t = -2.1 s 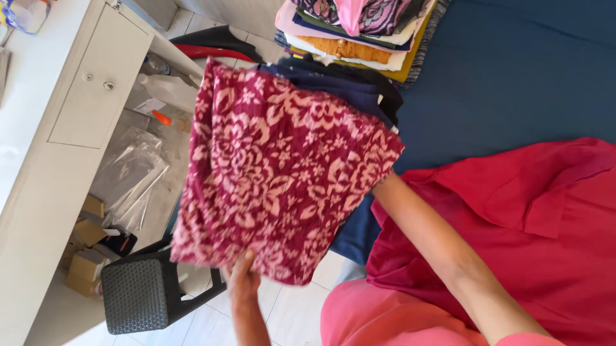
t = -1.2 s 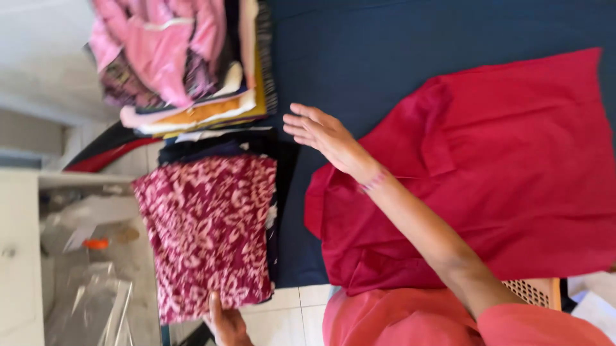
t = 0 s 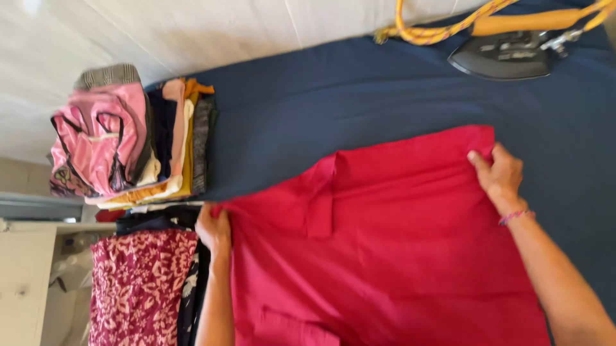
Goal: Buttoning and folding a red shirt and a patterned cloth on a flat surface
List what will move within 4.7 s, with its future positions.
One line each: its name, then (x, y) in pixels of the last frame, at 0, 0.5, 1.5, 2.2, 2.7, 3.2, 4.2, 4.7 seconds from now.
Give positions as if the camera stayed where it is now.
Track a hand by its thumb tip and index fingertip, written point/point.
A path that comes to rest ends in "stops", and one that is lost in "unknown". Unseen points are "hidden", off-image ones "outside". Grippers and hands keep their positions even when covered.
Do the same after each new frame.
red short-sleeved shirt: (371, 255) (373, 204) (371, 212) (383, 211) (366, 202) (358, 206) (351, 207) (359, 202)
left hand: (221, 213)/(219, 207) (250, 212)/(222, 203) (248, 262)/(246, 252) (276, 227)/(258, 210) (276, 232)/(251, 214) (274, 229)/(253, 212) (303, 218)/(290, 196) (306, 212)/(295, 189)
right hand: (475, 156)/(486, 155) (517, 159)/(527, 155) (477, 256)/(481, 243) (330, 147)/(317, 136) (311, 70)/(312, 62) (457, 159)/(463, 144) (413, 233)/(416, 210) (479, 144)/(489, 130)

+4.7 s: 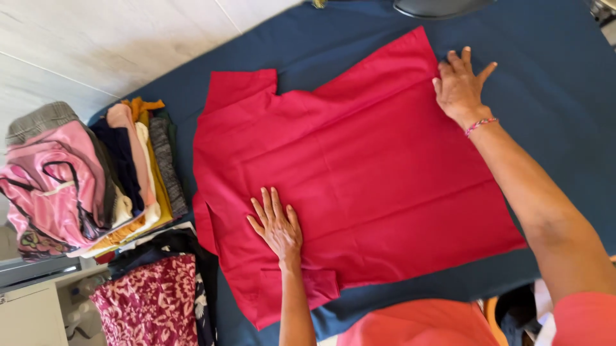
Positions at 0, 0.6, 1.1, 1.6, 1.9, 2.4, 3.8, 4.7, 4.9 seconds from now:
red short-sleeved shirt: (342, 178) (340, 179) (341, 176) (342, 169) (348, 166) (358, 172) (345, 184) (341, 182) (345, 179)
left hand: (290, 207)/(272, 189) (289, 207)/(272, 190) (288, 206)/(272, 188) (285, 197)/(267, 180) (233, 178)/(219, 175) (232, 153)/(225, 159) (223, 168)/(220, 172) (209, 171)/(213, 178) (216, 173)/(212, 168)
right hand: (431, 81)/(437, 63) (327, 70)/(331, 66) (380, 101)/(378, 80) (357, 159)/(353, 135) (363, 156)/(357, 135) (368, 151)/(361, 133) (313, 112)/(306, 92) (421, 72)/(430, 49) (426, 71)/(434, 47)

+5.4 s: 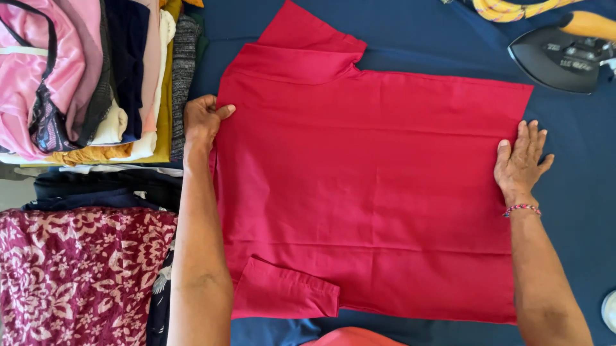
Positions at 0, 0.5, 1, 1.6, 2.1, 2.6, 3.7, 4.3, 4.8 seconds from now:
red short-sleeved shirt: (366, 192) (374, 196) (369, 194) (378, 189) (365, 182) (364, 178) (357, 186) (368, 192) (379, 187)
left hand: (231, 111)/(226, 111) (219, 104)/(223, 117) (223, 91)/(219, 107) (233, 89)/(232, 108) (229, 91)/(227, 111) (227, 90)/(228, 107) (229, 97)/(228, 111) (227, 100)/(226, 119) (325, 236)/(320, 205)
right hand: (506, 143)/(524, 125) (520, 135)/(540, 114) (438, 73)/(435, 67) (321, 35)/(329, 17) (303, 32)/(302, 11) (288, 90)/(287, 54) (317, 147)/(309, 117) (410, 189)/(416, 154) (515, 246)/(538, 230)

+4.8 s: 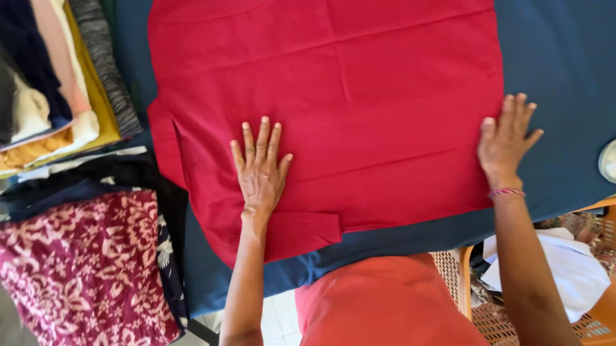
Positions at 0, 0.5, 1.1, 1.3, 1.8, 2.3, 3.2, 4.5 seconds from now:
red short-sleeved shirt: (337, 96) (350, 92) (350, 105) (354, 117) (352, 114) (350, 110) (338, 104) (359, 104)
left hand: (293, 157)/(278, 125) (237, 252)/(221, 250) (260, 225)/(236, 219) (276, 291)/(274, 286) (267, 254)/(263, 241) (227, 211)/(205, 206) (208, 147)/(178, 131) (228, 161)/(201, 143)
right hand: (483, 120)/(503, 97) (502, 131)/(520, 113) (499, 117)/(519, 99) (502, 119)/(522, 101) (499, 113)/(518, 96) (494, 120)/(510, 103) (487, 113)/(507, 93) (463, 168)/(486, 143)

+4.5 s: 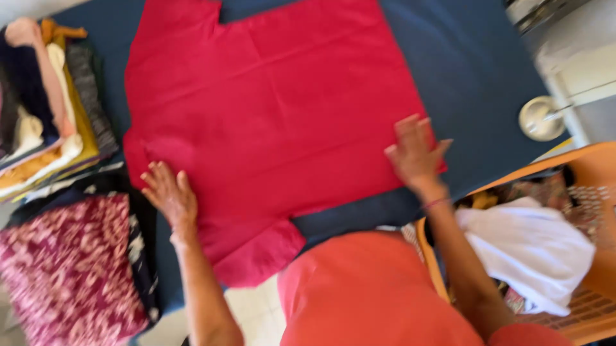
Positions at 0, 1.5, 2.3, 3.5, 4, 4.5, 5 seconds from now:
red short-sleeved shirt: (279, 111) (278, 122) (263, 104) (272, 87) (268, 86) stops
left hand: (184, 176)/(160, 163) (243, 288)/(246, 285) (161, 139)/(164, 150) (241, 192)/(225, 171) (302, 179)/(288, 152) (295, 175)/(287, 153) (292, 175)/(285, 155)
right hand: (388, 149)/(397, 124) (415, 185)/(416, 181) (403, 80)/(401, 74) (392, 138)/(393, 114) (327, 175)/(318, 152) (309, 148)/(298, 136) (281, 145)/(262, 134)

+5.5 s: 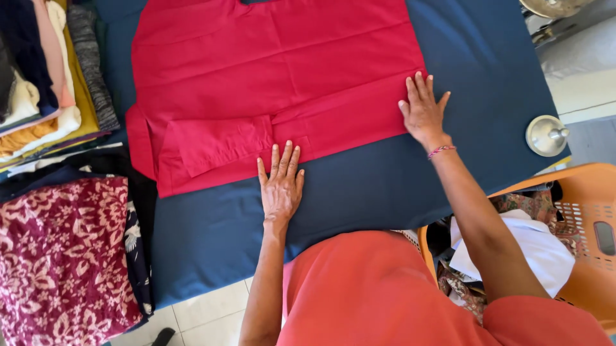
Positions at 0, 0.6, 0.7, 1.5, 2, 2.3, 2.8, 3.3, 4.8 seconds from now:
left hand: (302, 171)/(299, 147) (247, 171)/(229, 167) (235, 171)/(218, 169) (216, 95)/(211, 76) (263, 129)/(239, 107) (221, 124)/(200, 105) (213, 124)/(192, 105) (225, 129)/(202, 110) (229, 127)/(214, 111)
right hand: (398, 103)/(402, 79) (336, 127)/(332, 105) (336, 127)/(333, 105) (337, 130)/(337, 108) (337, 129)/(334, 109) (338, 130)/(335, 110) (338, 132)/(335, 111) (317, 104)/(314, 94) (250, 156)/(240, 137)

